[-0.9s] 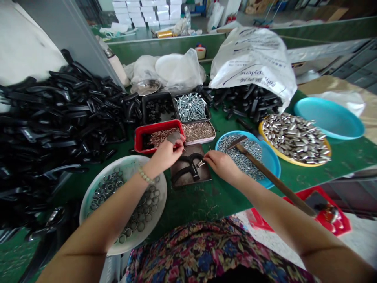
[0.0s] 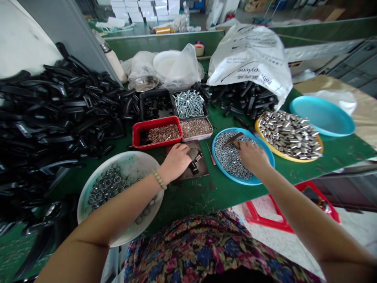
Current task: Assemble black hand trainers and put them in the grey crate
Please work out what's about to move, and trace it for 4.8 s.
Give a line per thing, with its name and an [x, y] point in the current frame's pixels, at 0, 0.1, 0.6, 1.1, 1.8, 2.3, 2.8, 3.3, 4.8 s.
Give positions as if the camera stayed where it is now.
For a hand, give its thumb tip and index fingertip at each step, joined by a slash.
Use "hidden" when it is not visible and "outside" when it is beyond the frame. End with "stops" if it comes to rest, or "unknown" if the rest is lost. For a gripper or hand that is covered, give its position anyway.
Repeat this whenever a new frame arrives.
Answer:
black hand trainer: [193, 161] [193, 161] [191, 162] [194, 160] [185, 162] [185, 162] [190, 162] [190, 162] [192, 165]
wooden-handled hammer: [237, 143] [237, 145] [208, 152] [234, 145] [238, 138] stops
left hand: [191, 158]/[190, 160] [189, 162]/[190, 158] [185, 168]/[187, 153] [189, 165]/[193, 156] [190, 124]/[190, 128] [187, 141]/[189, 139] [186, 157]/[185, 153] [186, 156]/[185, 155] [184, 156]/[185, 157]
right hand: [239, 150]/[241, 145] [236, 151]/[236, 145] [207, 159]/[203, 153] [236, 148]/[235, 140] [197, 125]/[199, 124] [197, 126]/[197, 126] [200, 126]/[197, 126] [197, 146]/[194, 145] [194, 152]/[192, 154]

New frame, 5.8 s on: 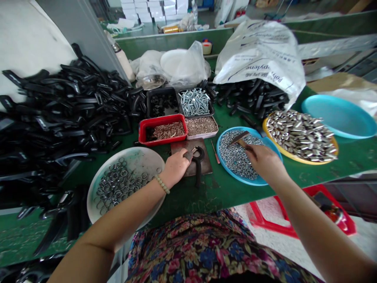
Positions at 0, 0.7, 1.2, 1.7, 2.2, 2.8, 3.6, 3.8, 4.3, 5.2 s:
wooden-handled hammer: [244, 145] [221, 142] [217, 140] [216, 147] [228, 145] [227, 152] [204, 156] [207, 158] [240, 142] [256, 160]
left hand: [192, 158]/[190, 158] [190, 165]/[192, 158] [190, 166]/[193, 160] [195, 123]/[194, 124] [199, 124]/[199, 125] [196, 156]/[194, 155] [181, 176]/[186, 166] [182, 178]/[187, 170] [149, 128]/[151, 131] [182, 152]/[182, 148]
right hand: [248, 152]/[246, 146] [215, 154]/[211, 139] [213, 152]/[207, 140] [216, 158]/[211, 143] [228, 156]/[226, 145] [227, 162]/[224, 151] [212, 169]/[207, 155] [210, 170]/[205, 156] [244, 151]/[245, 140] [215, 157]/[214, 169]

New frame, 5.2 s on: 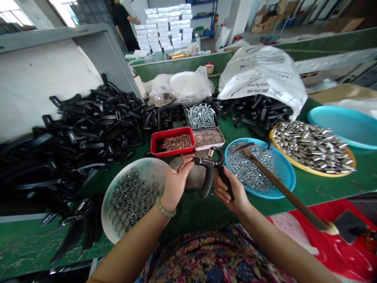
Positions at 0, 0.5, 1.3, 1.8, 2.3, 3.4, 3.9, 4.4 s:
black hand trainer: [212, 167] [215, 163] [63, 224] hidden hidden hidden hidden hidden
silver screw: hidden hidden hidden [202, 113] [209, 153] [208, 154] [199, 181] [195, 182]
small black plastic knob: hidden hidden hidden hidden hidden [201, 152] [194, 187] [202, 185]
left hand: [192, 162]/[192, 158] [188, 176]/[189, 167] [61, 226]/[58, 236] [126, 149]/[123, 149] [185, 124]/[184, 124] [202, 155]/[202, 149] [197, 192]/[197, 185] [166, 181]/[167, 178]
right hand: [224, 167]/[224, 179] [216, 175]/[214, 165] [183, 120]/[185, 122] [201, 116]/[202, 115] [213, 155]/[211, 152] [208, 158]/[207, 155] [205, 179]/[206, 182] [202, 186]/[201, 184]

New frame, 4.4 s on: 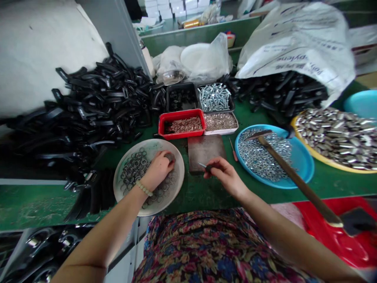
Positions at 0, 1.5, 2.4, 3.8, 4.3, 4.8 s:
silver screw: [203, 165] [283, 168] [237, 157] [217, 149] [214, 151] [219, 154]
small black plastic knob: [209, 168] [292, 174] [245, 167] [224, 155] [219, 159] [224, 164]
black plastic trainer handle: hidden hidden hidden hidden [174, 139] [202, 151]
left hand: [172, 162]/[173, 160] [272, 163]/[276, 154] [239, 154]/[235, 150] [109, 137]/[102, 137] [177, 139]/[169, 124] [218, 149]/[203, 143]
right hand: [209, 170]/[208, 167] [295, 177]/[292, 169] [250, 171]/[242, 164] [226, 156]/[225, 150] [223, 162]/[217, 154] [232, 168]/[220, 160]

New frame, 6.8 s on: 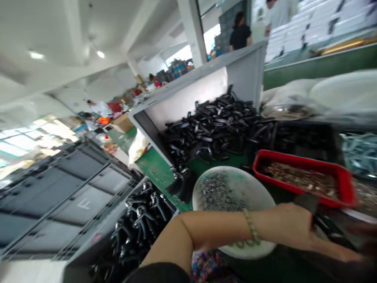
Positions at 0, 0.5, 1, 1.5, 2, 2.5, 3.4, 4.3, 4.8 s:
black plastic trainer handle: hidden hidden [339, 237] [342, 243] [346, 245] [345, 246] [351, 248] [355, 234] [348, 244]

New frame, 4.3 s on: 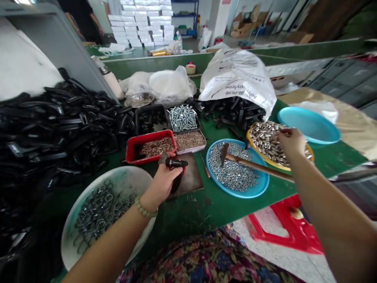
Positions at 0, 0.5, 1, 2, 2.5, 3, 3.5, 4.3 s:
black plastic trainer handle: [176, 169] [176, 177] [175, 173] [184, 183] [176, 201] [178, 206] [176, 195] [173, 182]
shiny metal sleeve: hidden [278, 135] [181, 169] [180, 161] [183, 170] hidden hidden [187, 173]
curved black plastic trainer handle: hidden hidden hidden [254, 121] [211, 199] [199, 204] [180, 166] [176, 167]
left hand: [184, 167]/[174, 156] [173, 160]/[174, 163] [185, 176]/[176, 158] [183, 167]/[179, 172] [184, 177]/[182, 179] [184, 175]/[182, 176] [179, 180]/[183, 177] [154, 138]/[158, 139]
right hand: [276, 133]/[280, 132] [272, 137]/[275, 133] [185, 167]/[184, 165] [260, 121]/[250, 121] [189, 162]/[194, 177] [186, 162]/[187, 176] [166, 143]/[167, 146] [195, 170]/[193, 169]

